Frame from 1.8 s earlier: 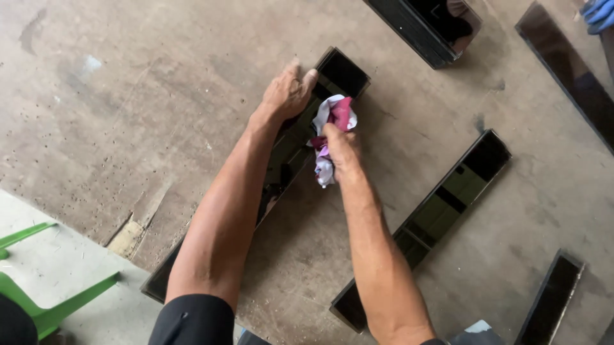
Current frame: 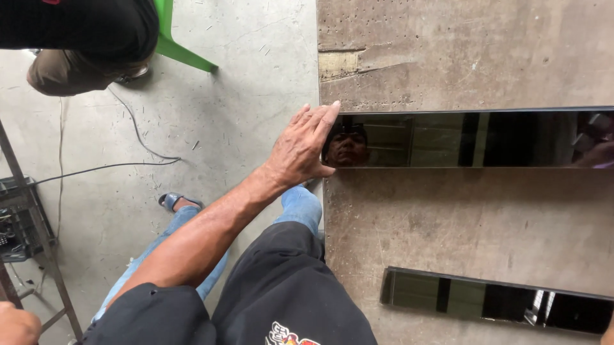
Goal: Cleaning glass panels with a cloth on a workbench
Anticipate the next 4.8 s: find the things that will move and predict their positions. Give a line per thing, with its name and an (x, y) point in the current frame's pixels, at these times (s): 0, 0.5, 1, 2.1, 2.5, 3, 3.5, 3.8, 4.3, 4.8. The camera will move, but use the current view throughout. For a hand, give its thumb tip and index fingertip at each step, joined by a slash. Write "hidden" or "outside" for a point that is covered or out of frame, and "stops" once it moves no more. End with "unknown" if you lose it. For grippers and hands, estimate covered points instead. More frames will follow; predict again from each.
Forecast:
tinted glass panel: (475, 139) (476, 135) (492, 136) stops
left hand: (330, 173)/(337, 103) (353, 168)/(317, 125) (340, 170)/(300, 116) outside outside outside outside outside outside outside

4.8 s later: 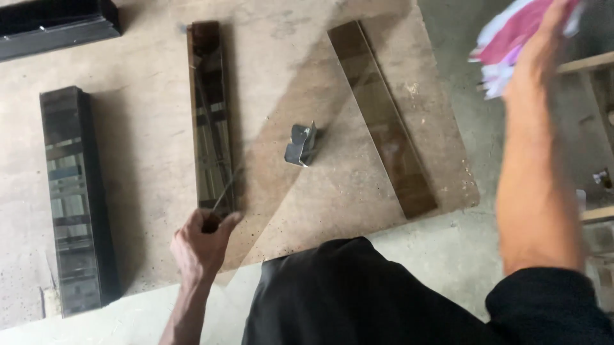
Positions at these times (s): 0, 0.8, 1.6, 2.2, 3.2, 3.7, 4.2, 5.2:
pink and white cloth: (518, 38) (330, 86) (252, 143) (244, 206) (238, 191) (265, 180) (253, 55) (220, 25)
tinted glass panel: (293, 129) (300, 89) (165, 98) (210, 133) (221, 139) (217, 137) (175, 105) (190, 104)
left hand: (239, 215)/(220, 222) (277, 86)/(271, 64) (144, 94)/(166, 85) (202, 118)/(197, 122) (241, 130)/(220, 127) (241, 131)/(211, 117) (195, 208)/(207, 224) (226, 234)/(226, 228)
right hand: outside/(537, 7) (311, 88)/(317, 78) (245, 152)/(246, 123) (228, 197)/(233, 193) (224, 181)/(236, 184) (248, 172)/(265, 179) (253, 56)/(252, 59) (204, 29)/(212, 24)

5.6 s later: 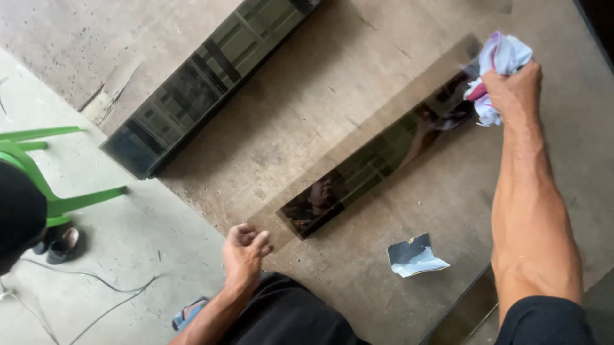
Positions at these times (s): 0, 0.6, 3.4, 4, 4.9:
pink and white cloth: (497, 75) outside hidden outside outside
tinted glass panel: (369, 146) (226, 88) (203, 56) (226, 56) (244, 68)
left hand: (265, 231)/(256, 229) (124, 185)/(112, 187) (170, 180)/(106, 129) (157, 172)/(114, 127) (360, 272)/(365, 250)
right hand: (487, 43)/(492, 75) outside/(325, 8) unknown

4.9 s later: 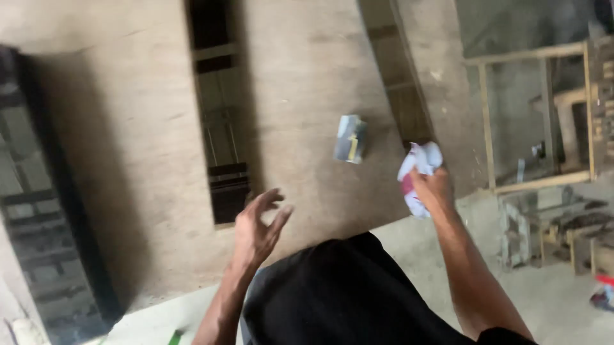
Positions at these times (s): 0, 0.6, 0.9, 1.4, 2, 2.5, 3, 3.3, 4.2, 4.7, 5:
pink and white cloth: (419, 178) (452, 195) (439, 201) (387, 137) (458, 42) (372, 163) (519, 34) (414, 139) (464, 87) (398, 162) (406, 93)
tinted glass panel: (395, 72) (396, 98) (382, 100) (347, 122) (353, 180) (350, 111) (334, 150) (343, 181) (363, 27) (210, 93) (239, 79)
left hand: (290, 208)/(279, 192) (432, 178)/(412, 175) (403, 174)/(394, 179) (344, 187)/(317, 195) (308, 276)/(289, 289) (345, 207)/(309, 222) (297, 261)/(255, 284) (283, 287)/(240, 314) (426, 209)/(341, 115) (230, 223)/(237, 84) (339, 193)/(315, 83)
right hand: (409, 169)/(417, 179) (441, 190)/(444, 185) (430, 195)/(431, 197) (377, 160)/(383, 147) (484, 21)/(462, 29) (378, 141)/(346, 143) (518, 13)/(479, 24) (416, 156)/(391, 110) (450, 105)/(452, 77) (401, 178)/(374, 147) (394, 125)/(420, 80)

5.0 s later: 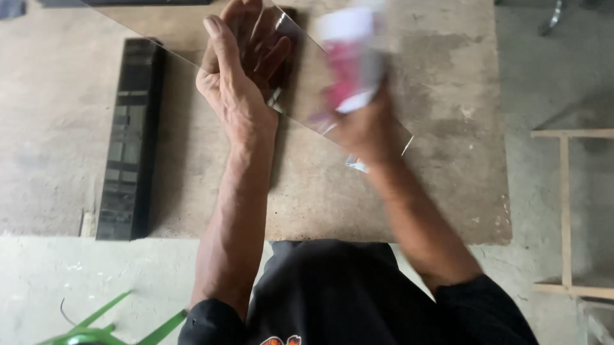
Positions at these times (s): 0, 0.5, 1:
pink and white cloth: (347, 63) (378, 92) (355, 189)
tinted glass panel: (254, 53) (188, 70) (177, 98)
left hand: (203, 28)/outside (93, 34)/outside unknown
right hand: (335, 86)/(363, 58) (393, 72)/(387, 84) (373, 187)/(344, 196)

